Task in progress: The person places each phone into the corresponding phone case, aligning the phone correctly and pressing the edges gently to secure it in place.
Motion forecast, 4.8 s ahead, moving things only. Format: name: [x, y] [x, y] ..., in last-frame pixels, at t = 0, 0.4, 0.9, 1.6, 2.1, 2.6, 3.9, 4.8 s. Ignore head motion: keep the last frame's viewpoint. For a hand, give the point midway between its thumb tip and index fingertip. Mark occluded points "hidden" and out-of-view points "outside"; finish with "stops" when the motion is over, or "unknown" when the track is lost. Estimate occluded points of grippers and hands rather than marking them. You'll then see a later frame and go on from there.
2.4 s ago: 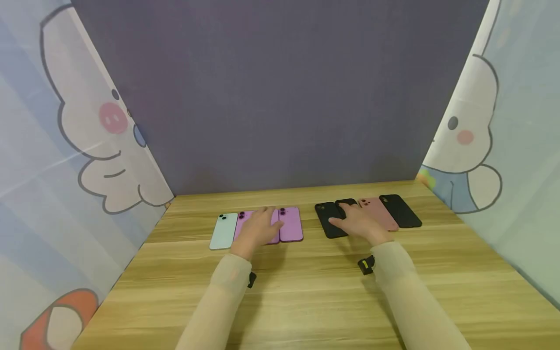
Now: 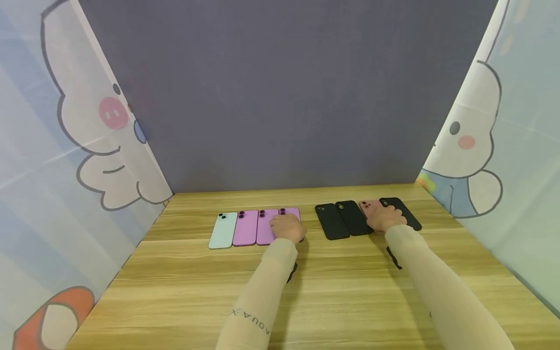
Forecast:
pink phone case: [378, 216] [378, 216] [378, 216] [377, 216] [375, 216] hidden [362, 214] [336, 212]
left hand: [294, 234] [292, 234] [295, 237] [298, 232] [299, 234] [296, 229] [290, 223] [285, 226]

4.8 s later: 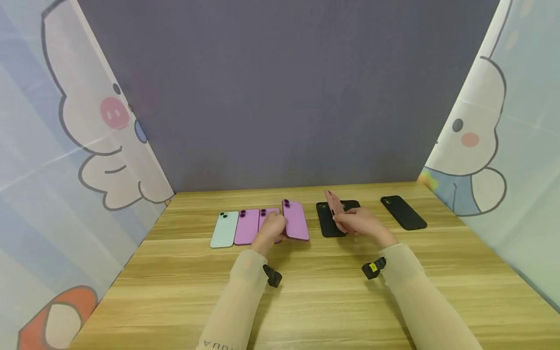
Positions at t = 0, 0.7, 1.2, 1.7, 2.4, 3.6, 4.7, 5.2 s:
purple phone: [296, 220] [294, 213] stops
pink phone case: [338, 211] [324, 205] [315, 201] [309, 202] [306, 203] [306, 204] stops
left hand: [286, 225] [283, 218] [284, 214] stops
right hand: [340, 224] [324, 215] [316, 211] [312, 211] [309, 211] [306, 212] [301, 220] [300, 218]

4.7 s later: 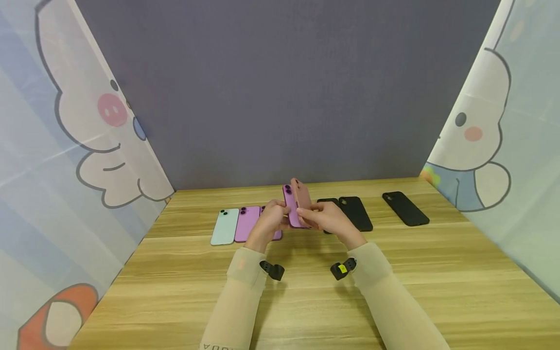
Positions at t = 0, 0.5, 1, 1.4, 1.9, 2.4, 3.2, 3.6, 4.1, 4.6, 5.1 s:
right hand: [302, 217] [300, 215] [297, 213] [298, 215] [305, 206] [310, 206] [310, 207] [309, 208] [307, 207] [304, 210] [305, 212]

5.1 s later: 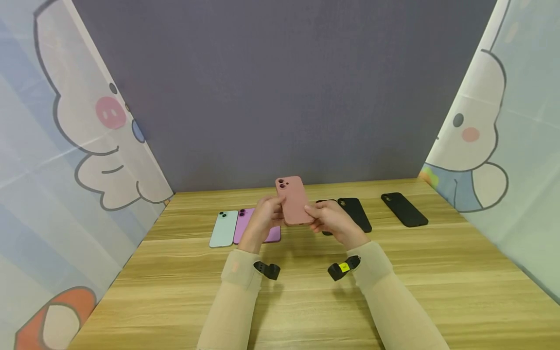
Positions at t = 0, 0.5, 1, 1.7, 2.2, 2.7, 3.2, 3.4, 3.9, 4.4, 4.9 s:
left hand: [286, 200] [286, 201] [284, 202] [282, 200] [282, 198] [276, 194] [271, 193] [272, 192] [272, 190] stops

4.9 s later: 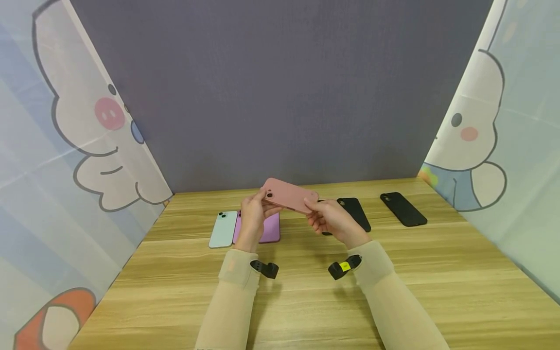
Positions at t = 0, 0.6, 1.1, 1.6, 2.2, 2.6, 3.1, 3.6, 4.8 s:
purple phone: [290, 195] [291, 192] [292, 195] [292, 197] [293, 200] [293, 203] [293, 204] [292, 204] [296, 209]
pink phone case: [290, 195] [291, 192] [292, 195] [292, 197] [293, 200] [293, 203] [293, 204] [292, 204] [296, 209]
right hand: [306, 211] [312, 205] [313, 207] [314, 204] stops

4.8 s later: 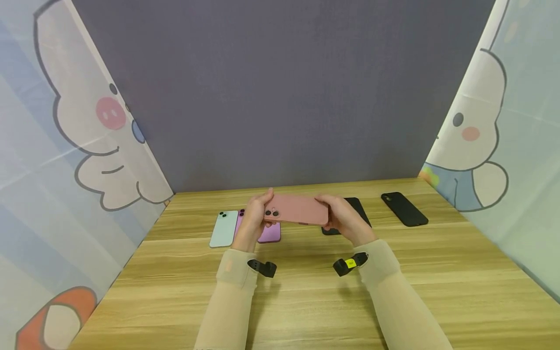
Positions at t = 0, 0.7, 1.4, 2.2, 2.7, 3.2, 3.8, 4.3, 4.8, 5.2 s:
left hand: [275, 197] [279, 194] [284, 197] [281, 198] [287, 199] [308, 219] [300, 235] [297, 237] [298, 232] [300, 233]
right hand: [314, 201] [317, 196] [313, 198] [305, 207] [306, 206] [306, 212] [304, 218] [314, 223] [330, 222] [345, 223]

